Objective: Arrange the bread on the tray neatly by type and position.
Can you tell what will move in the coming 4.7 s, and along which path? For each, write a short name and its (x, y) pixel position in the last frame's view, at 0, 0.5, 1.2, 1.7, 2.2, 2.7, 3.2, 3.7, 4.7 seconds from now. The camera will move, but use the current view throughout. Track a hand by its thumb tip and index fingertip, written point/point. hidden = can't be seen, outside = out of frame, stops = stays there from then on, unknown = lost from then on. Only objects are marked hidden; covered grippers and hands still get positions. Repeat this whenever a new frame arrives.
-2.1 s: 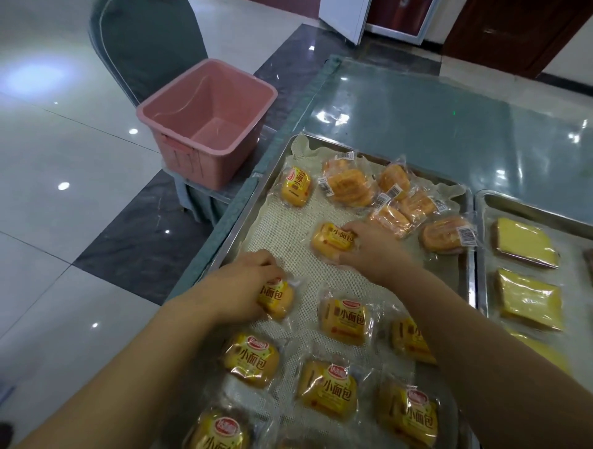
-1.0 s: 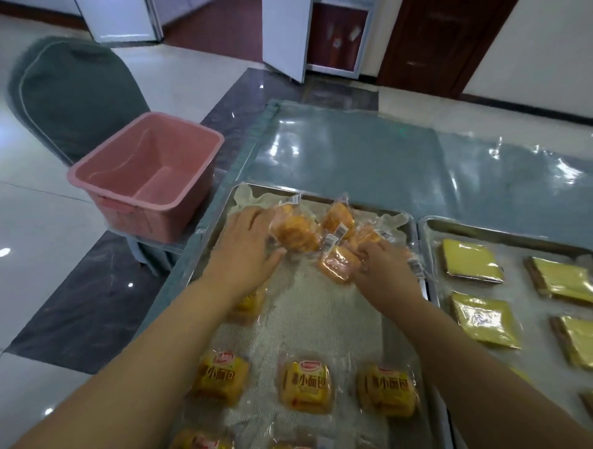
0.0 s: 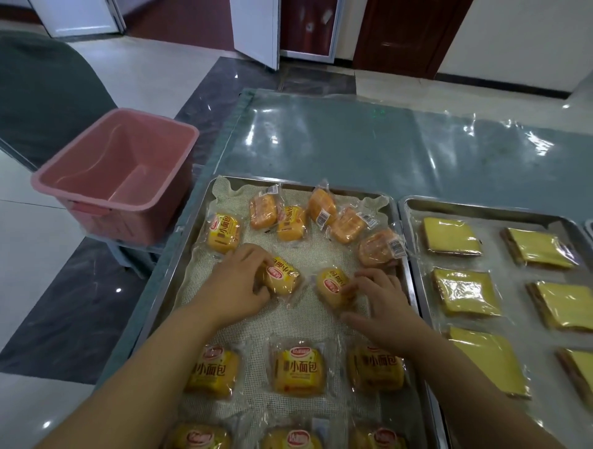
wrapped yellow bun: (281, 276) (284, 276) (292, 275) (301, 289) (297, 284) (310, 298) (303, 309) stops
wrapped yellow bun: (334, 287) (350, 277) (345, 300) (346, 301) (346, 304) (363, 298) (364, 306) stops
wrapped yellow bun: (291, 223) (291, 223) (291, 223) (291, 223) (291, 223) (291, 223) (291, 223) (293, 218) (294, 254)
wrapped yellow bun: (381, 247) (381, 247) (381, 247) (381, 247) (381, 247) (381, 247) (380, 248) (378, 249) (345, 263)
left hand: (269, 290)/(274, 262) (299, 280)/(282, 253) (306, 290)/(291, 244) (309, 307)/(327, 283) (307, 308)/(299, 255) (320, 316)/(323, 269) (314, 266)/(307, 241) (312, 227)/(278, 221) (297, 254)/(290, 231)
right hand: (337, 313)/(339, 288) (335, 293)/(360, 264) (338, 311)/(352, 271) (361, 308)/(346, 262) (355, 314)/(334, 278) (362, 319)/(366, 269) (374, 252)/(386, 232) (380, 247)/(395, 230) (349, 265)/(356, 240)

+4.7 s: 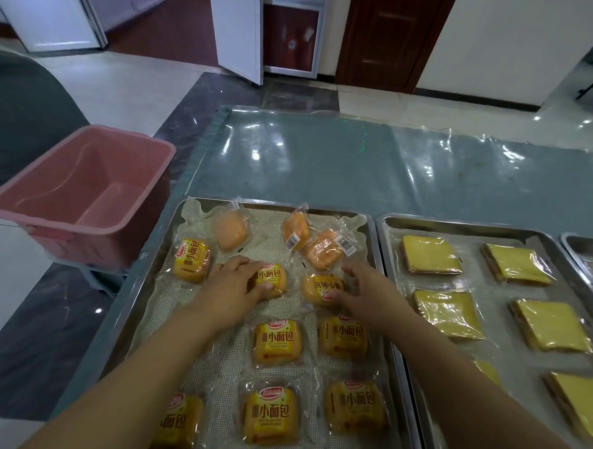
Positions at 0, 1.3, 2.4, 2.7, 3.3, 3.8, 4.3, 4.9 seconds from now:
wrapped yellow bun: (192, 260) (192, 260) (192, 253) (209, 266) (214, 267) stops
wrapped yellow bun: (322, 288) (327, 270) (331, 282) stops
wrapped yellow bun: (231, 229) (231, 229) (231, 229) (231, 229) (246, 235) (253, 229) (223, 224) (218, 233)
wrapped yellow bun: (296, 230) (296, 230) (296, 230) (296, 230) (296, 230) (289, 230) (287, 225) (267, 231)
wrapped yellow bun: (325, 249) (325, 249) (321, 241) (319, 246) hidden hidden (309, 243) (309, 243)
left hand: (270, 280)/(264, 254) (268, 296)/(263, 257) (211, 260)/(180, 245) (208, 279)/(217, 243) (248, 237)/(243, 219) (266, 241)/(246, 212) (210, 193)/(211, 205) (215, 222)/(208, 203)
right hand: (326, 291)/(333, 263) (317, 284)/(336, 247) (300, 264)/(302, 250) (304, 255)/(307, 250) (300, 234)/(312, 227) (309, 227)/(308, 229) (291, 200)/(293, 203) (272, 242)/(283, 216)

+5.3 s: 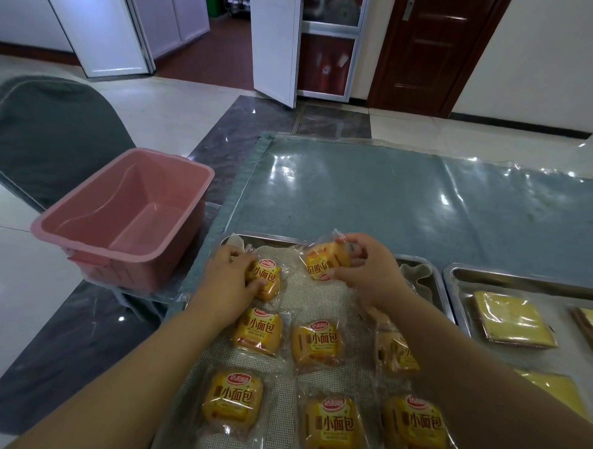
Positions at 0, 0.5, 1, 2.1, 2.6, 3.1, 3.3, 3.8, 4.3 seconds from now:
wrapped yellow bun: (326, 259) (327, 281) (314, 275) (313, 274) (321, 282) stops
wrapped yellow bun: (378, 313) (378, 313) (389, 302) (388, 298) stops
left hand: (266, 279)/(258, 252) (262, 278)/(253, 254) (311, 281)/(311, 256) (321, 292)/(318, 253) (325, 291)/(331, 257) (333, 298)/(329, 266) (346, 349)/(335, 297) (327, 361)/(341, 314) (365, 438)/(355, 368)
right hand: (325, 275)/(334, 239) (324, 275)/(299, 250) (393, 299)/(376, 283) (396, 271)/(403, 255) (380, 301)/(384, 268) (384, 303)/(392, 271) (387, 360)/(381, 313) (393, 368)/(381, 319) (410, 402)/(412, 378)

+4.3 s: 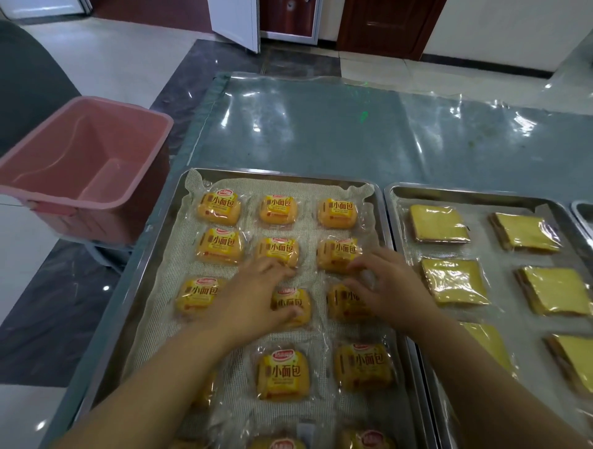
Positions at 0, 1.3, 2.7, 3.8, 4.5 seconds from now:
wrapped yellow bun: (290, 306) (270, 310) stops
wrapped yellow bun: (283, 373) (285, 365) (265, 378) stops
wrapped yellow bun: (363, 366) (355, 360) (351, 376) stops
wrapped yellow bun: (277, 443) (277, 443) (281, 448) outside outside
wrapped yellow bun: (365, 440) (365, 440) (359, 448) outside outside
left hand: (307, 306)/(301, 262) (295, 403)/(295, 330) outside/(300, 424) outside outside
right hand: (345, 281)/(348, 266) (348, 386)/(343, 330) outside/(347, 413) outside outside

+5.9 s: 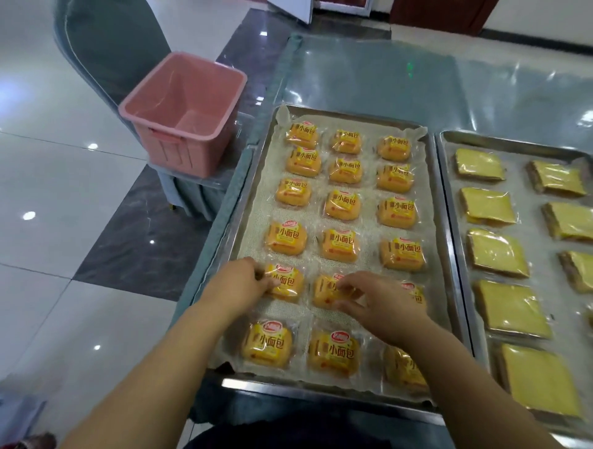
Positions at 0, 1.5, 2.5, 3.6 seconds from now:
wrapped yellow bun: (304, 162) (304, 162) (303, 160) (290, 160)
left hand: (278, 277)/(265, 273) (295, 202)/(301, 181) (281, 137)/(283, 131) (295, 136)/(303, 109)
right hand: (334, 299)/(332, 282) (330, 214)/(331, 204) (308, 170)/(311, 144) (298, 163)/(297, 143)

